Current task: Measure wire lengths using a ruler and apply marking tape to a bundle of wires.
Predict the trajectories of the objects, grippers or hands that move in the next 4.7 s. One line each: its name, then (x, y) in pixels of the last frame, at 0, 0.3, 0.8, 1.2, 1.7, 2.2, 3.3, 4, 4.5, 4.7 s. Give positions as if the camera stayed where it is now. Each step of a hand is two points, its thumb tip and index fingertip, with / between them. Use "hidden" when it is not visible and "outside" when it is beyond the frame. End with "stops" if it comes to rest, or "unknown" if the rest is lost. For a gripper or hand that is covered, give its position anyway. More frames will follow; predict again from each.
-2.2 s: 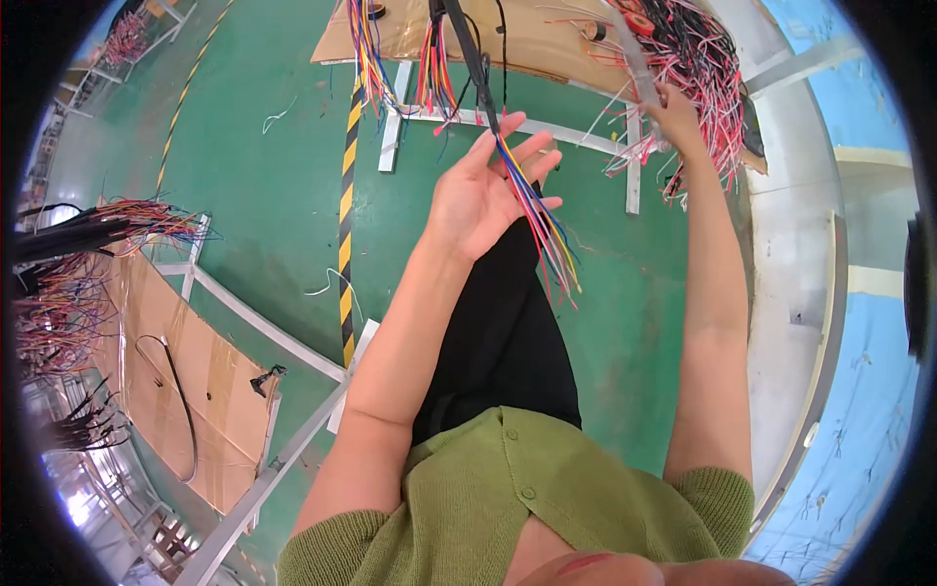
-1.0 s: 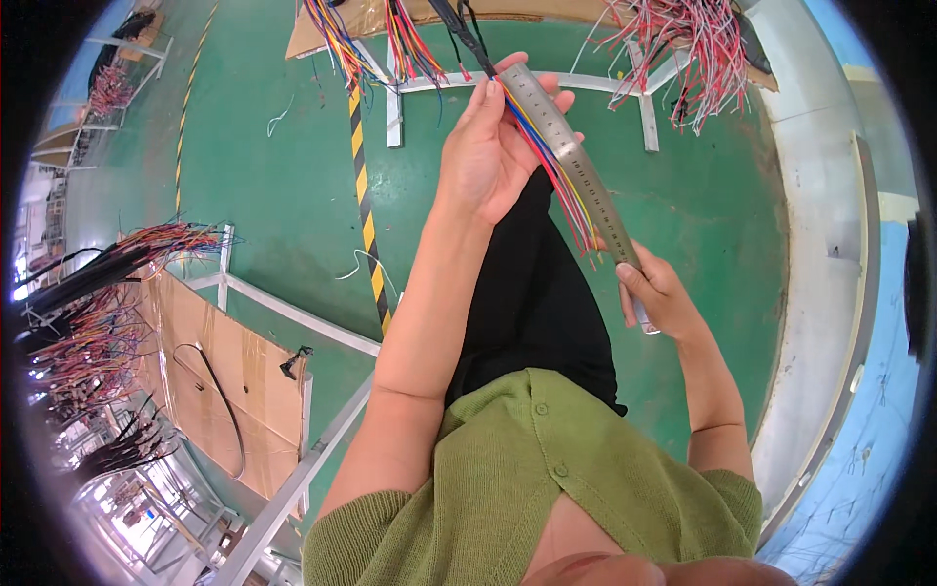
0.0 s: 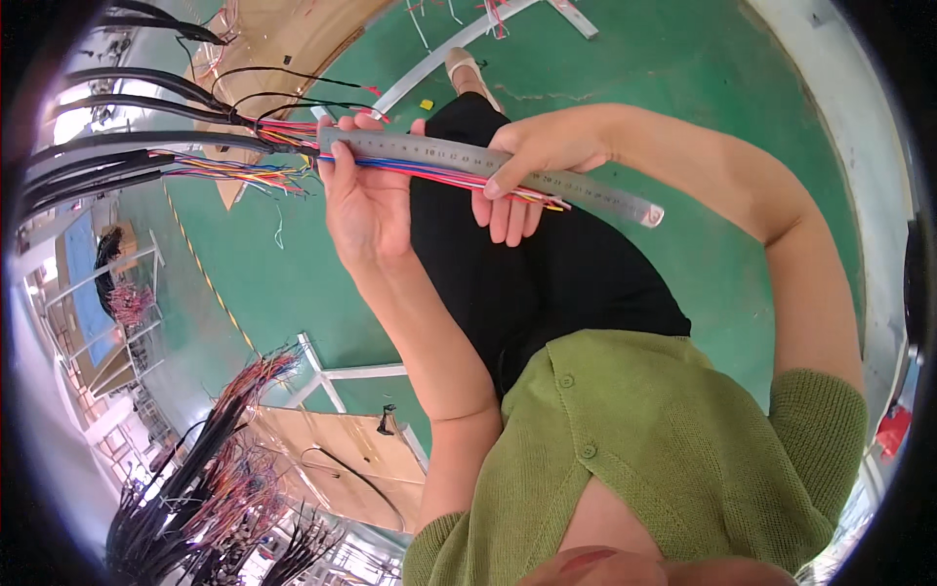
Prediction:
steel ruler: (490, 163) (496, 165) (487, 160) (448, 9) (349, 23) (349, 23) outside outside (207, 311) (155, 273)
black-sleeved bundle of colored wires: (378, 164) (381, 164) (373, 162) (358, 181) (387, 115) (398, 102) (328, 103) (297, 159) (297, 258) (271, 245)
left hand: (330, 146)/(325, 118) (332, 147)/(324, 118) (322, 151)/(316, 120) (331, 176)/(335, 142) (369, 119)/(364, 108) (382, 113)/(372, 95) (364, 126)/(374, 106) (322, 170)/(331, 149) (341, 309)/(361, 300) (337, 301)/(344, 284)
right hand: (484, 198)/(488, 220) (496, 197)/(499, 220) (487, 193)/(486, 215) (442, 19)/(447, 34) (398, 126)/(397, 127) (403, 114)/(411, 118) outside outside (303, 242)/(325, 238) (249, 209)/(277, 208)

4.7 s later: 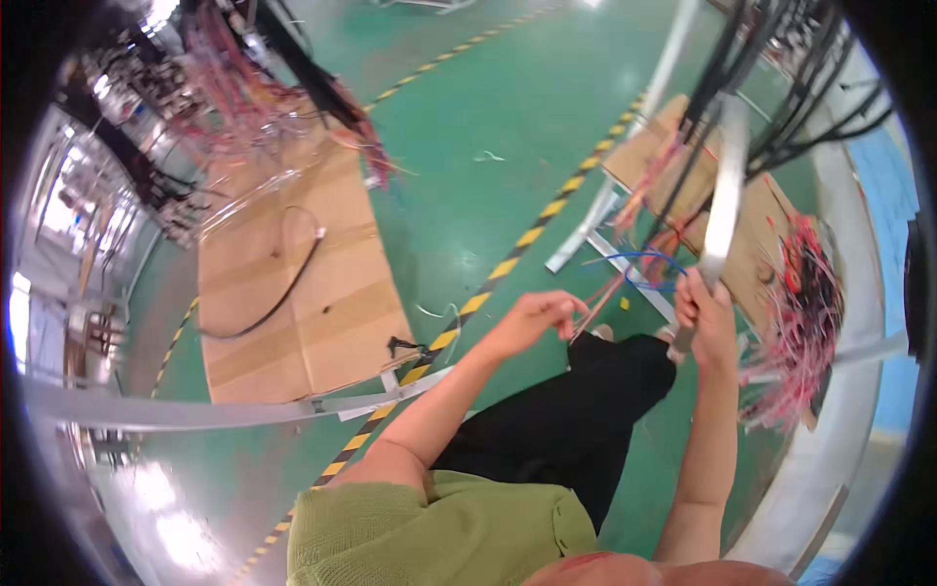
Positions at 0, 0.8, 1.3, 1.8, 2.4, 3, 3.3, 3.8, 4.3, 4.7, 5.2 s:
steel ruler: (722, 220) (672, 250) (644, 248) (606, 261) (629, 234) (614, 286) (617, 293) (613, 294) (626, 285) (630, 290) (631, 297)
black-sleeved bundle of colored wires: (640, 264) (643, 294) (646, 306) (618, 279) (633, 286) (631, 300) (642, 310) (645, 305) (656, 325) stops
left hand: (570, 310)/(581, 314) (544, 242)/(569, 236) (561, 246)/(575, 244) (571, 260)/(572, 260) (575, 271)/(578, 255) (546, 248)/(551, 242) (555, 253)/(560, 248) (545, 249)/(548, 247) (602, 301)/(612, 290) (612, 303)/(628, 300) (615, 307)/(628, 305)
right hand: (688, 267)/(685, 291) (645, 312)/(636, 328) (636, 317)/(630, 326) (626, 333)/(606, 305) (642, 299)/(640, 254) (644, 327)/(628, 307) (646, 331)/(635, 316) (646, 328)/(649, 327) (653, 320)/(650, 326) (659, 329)/(657, 332) (660, 333)/(659, 333)

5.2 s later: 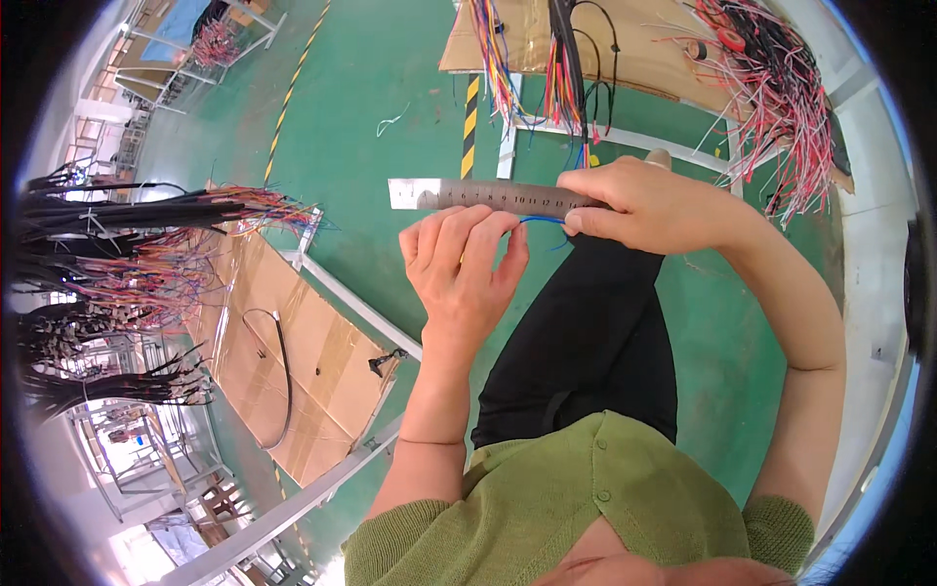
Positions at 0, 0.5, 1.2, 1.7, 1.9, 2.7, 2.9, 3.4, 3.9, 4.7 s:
steel ruler: (521, 199) (560, 115) (656, 69) stops
black-sleeved bundle of colored wires: (571, 220) (572, 133) (536, 86) (531, 92) (527, 96) (549, 146) (543, 146) (546, 141) (557, 144) (490, 156)
red tape roll: (731, 41) (731, 41) (727, 42) (722, 23) (683, 129) (544, 309) (544, 315) (542, 309) (535, 345) (496, 263)
left hand: (507, 224)/(508, 219) (514, 220)/(516, 214) (474, 203)/(475, 197) (460, 204)/(458, 199) (469, 214)/(467, 208) (527, 248)/(519, 242) (532, 255)/(526, 247) (541, 252)/(535, 246) (552, 284)/(543, 276) (493, 279)/(495, 284)
right hand: (570, 223)/(578, 218) (624, 149)/(620, 139) (740, 43)/(735, 42) (729, 51)/(730, 45) (701, 151)/(688, 131) (587, 301)/(585, 281) (577, 316)/(576, 301) (585, 392)/(572, 386) (571, 346)/(557, 342) (507, 282)/(493, 254)

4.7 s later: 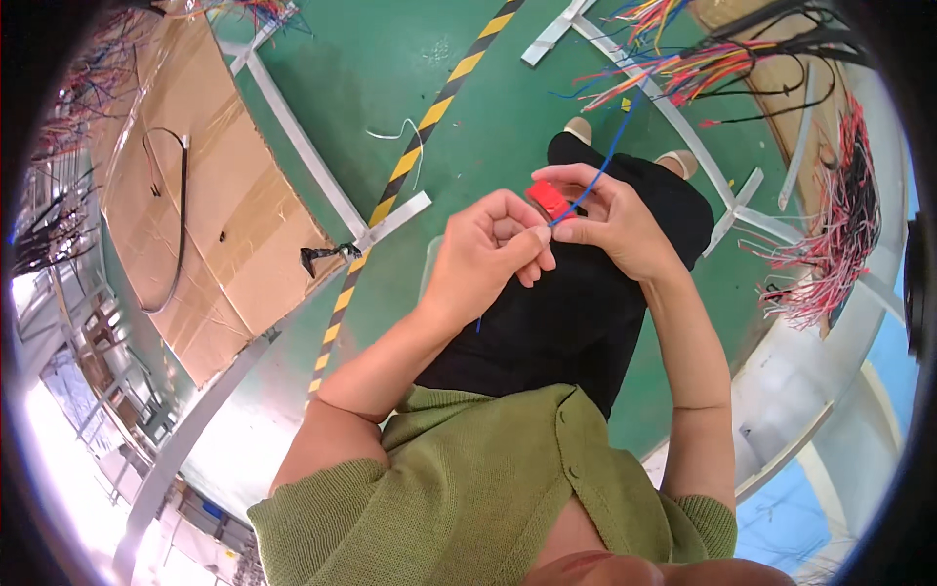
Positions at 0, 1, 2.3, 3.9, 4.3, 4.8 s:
black-sleeved bundle of colored wires: (644, 81) (638, 89) (627, 85) (686, 73) (663, 84) (624, 131)
red tape roll: (552, 201) (566, 218) (543, 221) (820, 141) stops
left hand: (545, 225)/(539, 229) (546, 214)/(541, 223) (509, 218)/(500, 218) (583, 172)/(586, 166) (553, 187)/(554, 183) (536, 207)/(536, 191)
right hand: (552, 233)/(540, 176) (560, 268)/(564, 199) (519, 235)/(515, 193) (679, 91)/(690, 92) (668, 69)/(685, 70) (645, 110)/(627, 105)

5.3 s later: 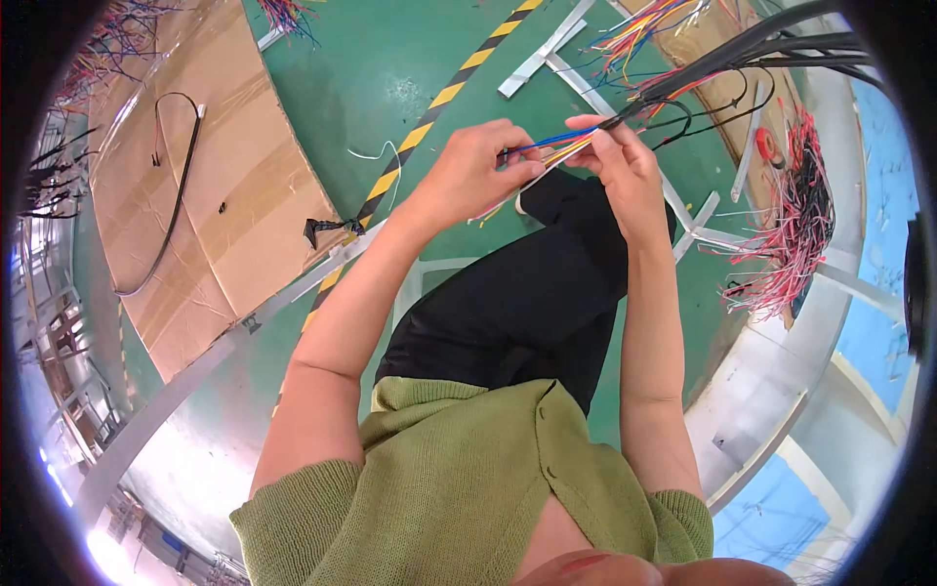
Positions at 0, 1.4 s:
left hand: (537, 169)/(531, 160) (539, 145)/(545, 130)
right hand: (594, 133)/(572, 123) (563, 151)/(558, 127)

